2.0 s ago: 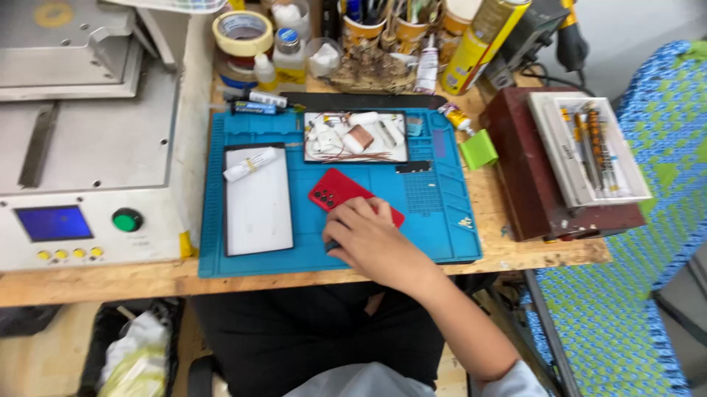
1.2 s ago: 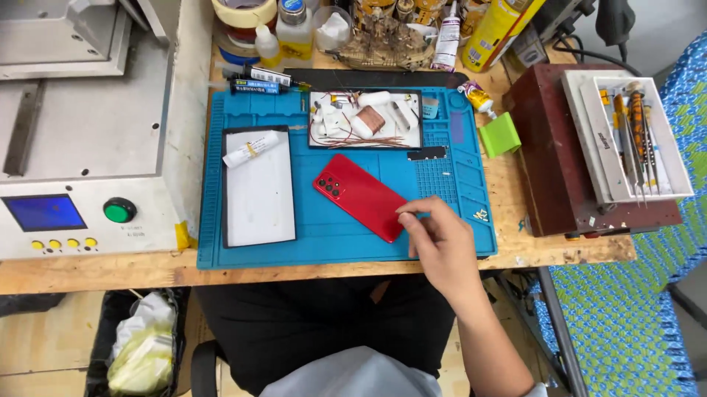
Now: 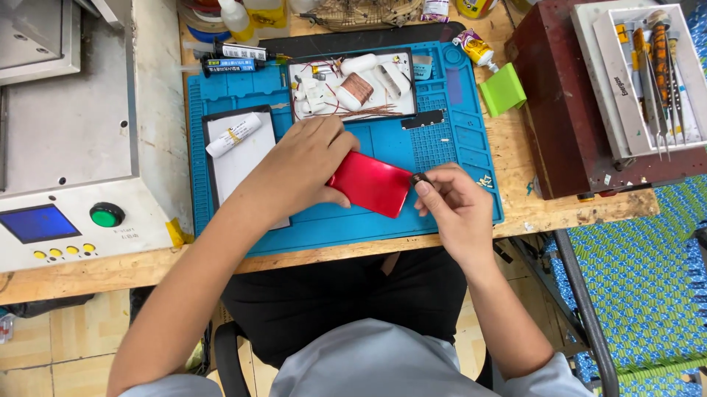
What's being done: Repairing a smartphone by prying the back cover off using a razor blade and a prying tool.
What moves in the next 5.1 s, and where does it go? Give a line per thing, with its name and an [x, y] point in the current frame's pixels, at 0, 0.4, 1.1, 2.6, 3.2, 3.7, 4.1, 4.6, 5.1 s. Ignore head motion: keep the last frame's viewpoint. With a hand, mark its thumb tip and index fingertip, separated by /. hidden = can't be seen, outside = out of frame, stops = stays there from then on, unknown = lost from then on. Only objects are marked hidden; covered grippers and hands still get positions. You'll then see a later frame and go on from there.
red smartphone: [362, 181] [366, 201] [340, 190] [383, 149] [387, 151] [372, 154] [353, 166] [301, 204] [271, 242]
double-edge razor blade: [420, 180] [414, 200] [413, 198] [450, 170] [455, 169] [449, 172] [444, 172] [398, 182] [372, 190]
left hand: [345, 210]/[351, 152] [352, 213]/[361, 192] [346, 221]/[324, 196] [353, 200]/[351, 176] [356, 206]/[350, 182] [355, 208]/[329, 172] [335, 215]/[301, 167] [313, 258]/[283, 230] [315, 279]/[294, 260]
right hand: [420, 186]/[417, 182] [411, 196]/[410, 197] [414, 200]/[417, 198] [450, 176]/[452, 180] [452, 177]/[453, 181] [454, 177]/[455, 180] [451, 176]/[452, 180] [408, 183]/[407, 172] [395, 267]/[397, 223]

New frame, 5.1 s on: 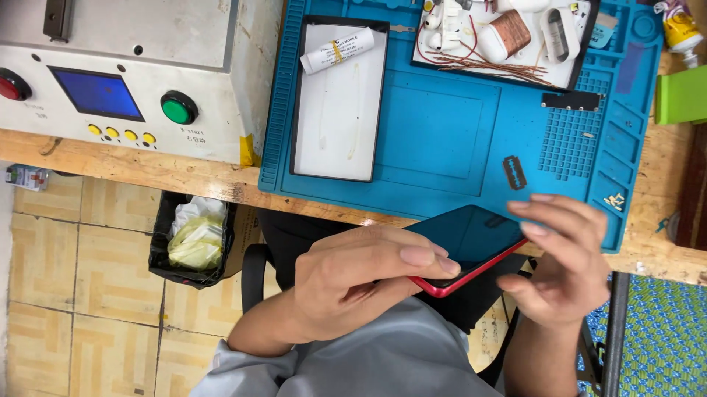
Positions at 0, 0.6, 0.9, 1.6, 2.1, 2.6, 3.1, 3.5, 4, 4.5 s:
red smartphone: [464, 248] [470, 284] [477, 286] [478, 271] [460, 280] [464, 267] [466, 267] [499, 254] [505, 252] [437, 236]
left hand: [431, 276]/[428, 253] [487, 321]/[473, 274] [486, 330]/[483, 291] [500, 344]/[513, 218] [459, 317]/[486, 186] [459, 305]/[481, 185] [459, 302]/[480, 186] [446, 283]/[461, 250] [451, 280]/[466, 251] [406, 251]/[411, 228]
right hand: [507, 279]/[528, 227] [479, 255]/[485, 249] [473, 260]/[482, 250] [460, 275]/[445, 266] [465, 267]/[448, 233] [482, 270]/[474, 237] [485, 273]/[475, 241] [509, 281]/[524, 236] [513, 280]/[530, 238] [517, 214]/[532, 196]

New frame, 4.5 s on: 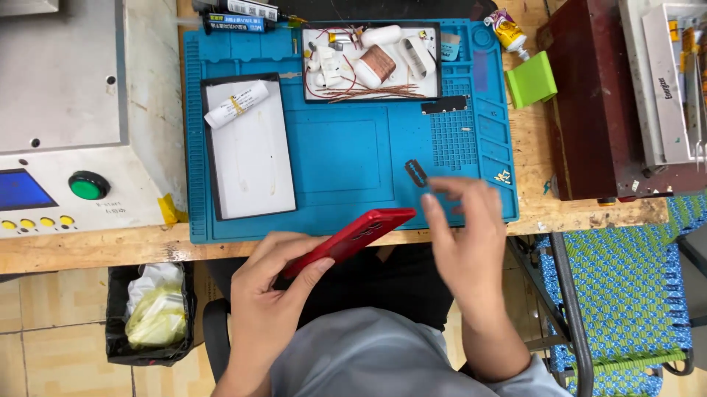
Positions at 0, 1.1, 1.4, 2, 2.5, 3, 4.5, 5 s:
red smartphone: [351, 239] [382, 239] [393, 225] [390, 217] [386, 217] [386, 219] hidden hidden
left hand: [328, 260]/[328, 239] [353, 248]/[370, 233] [372, 234]/[381, 215] [371, 227]/[369, 204] stops
right hand: [419, 204]/[428, 187] [413, 182]/[421, 176] [589, 147]/[583, 142] outside outside outside outside outside

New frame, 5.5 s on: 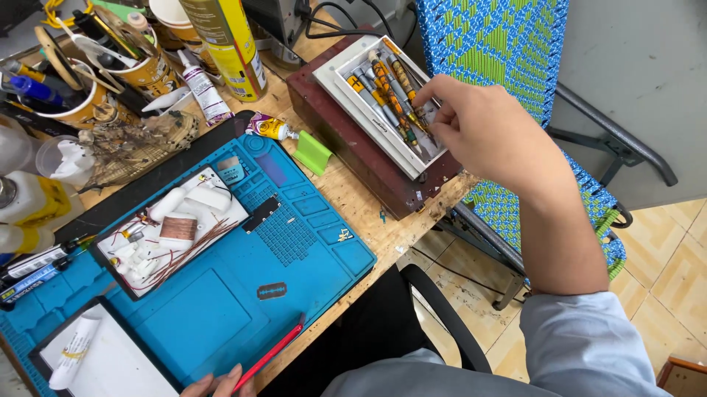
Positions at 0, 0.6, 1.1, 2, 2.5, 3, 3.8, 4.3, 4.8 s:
red smartphone: [265, 357] [260, 353] [254, 349] [236, 348] [238, 365] [248, 394] [199, 391] [187, 393] [187, 396]
thin yellow-handled prying tool: hidden hidden hidden hidden hidden hidden [304, 380] outside outside
left hand: [245, 370]/[232, 369] [244, 370]/[226, 363] [241, 365]/[223, 356] [230, 364]/[213, 355] [230, 382]/[223, 373] outside/[229, 363] [223, 390]/[186, 367] [224, 392]/[180, 372] [227, 391]/[179, 381]
right hand: [445, 124]/[421, 109] [436, 122]/[433, 124] [395, 106]/[420, 111] unknown

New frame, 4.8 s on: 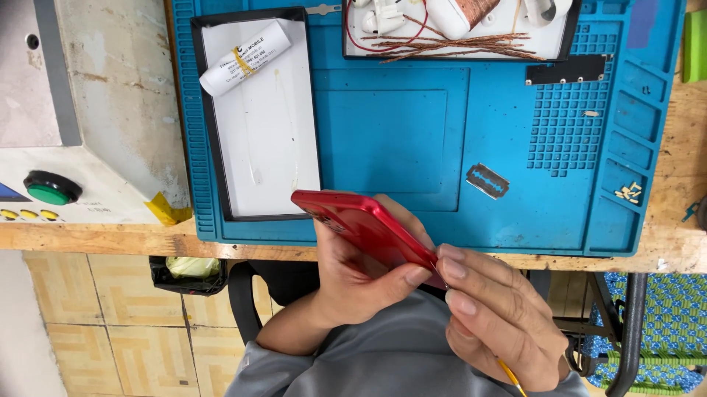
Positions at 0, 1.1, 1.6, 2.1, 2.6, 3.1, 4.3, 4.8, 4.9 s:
thin yellow-handled prying tool: [506, 369] [500, 361] [490, 358] [481, 364] [477, 368] stops
left hand: [420, 270]/[373, 208] [424, 272]/[377, 210] [421, 271]/[374, 202] [418, 269]/[373, 195] stops
right hand: [452, 321]/[453, 295] [451, 313]/[451, 288] [442, 301]/[442, 281] [435, 295]/[436, 281] [428, 299]/[429, 283] [428, 297]/[430, 280] [432, 299]/[435, 281] stops

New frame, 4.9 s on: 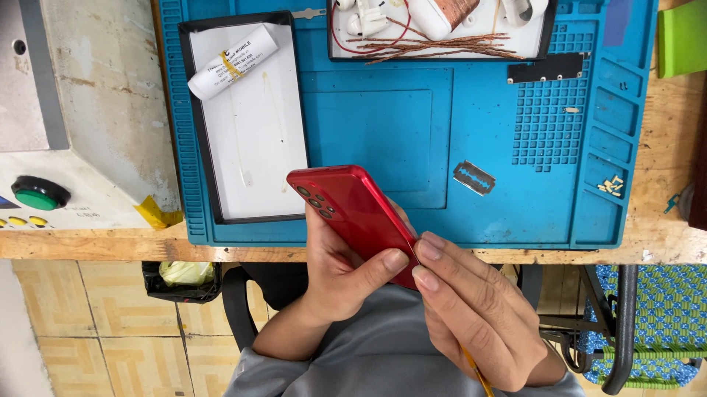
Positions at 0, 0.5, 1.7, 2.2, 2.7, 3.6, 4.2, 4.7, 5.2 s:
thin yellow-handled prying tool: [470, 360] [472, 362] [468, 322] [468, 322] [467, 324] [452, 343] [454, 345] [458, 348] [459, 347]
left hand: [400, 256]/[362, 189] [397, 254]/[362, 183] [395, 253]/[354, 178] [395, 252]/[354, 180] [395, 255]/[354, 183] [394, 251]/[351, 179] [391, 249]/[351, 177] stops
right hand: [421, 296]/[422, 274] [421, 295]/[423, 276] [425, 278]/[419, 258] [427, 277]/[419, 256] [426, 281]/[419, 261] [412, 278]/[410, 258] [412, 278]/[411, 258] [413, 285]/[411, 259] [414, 283]/[412, 260]

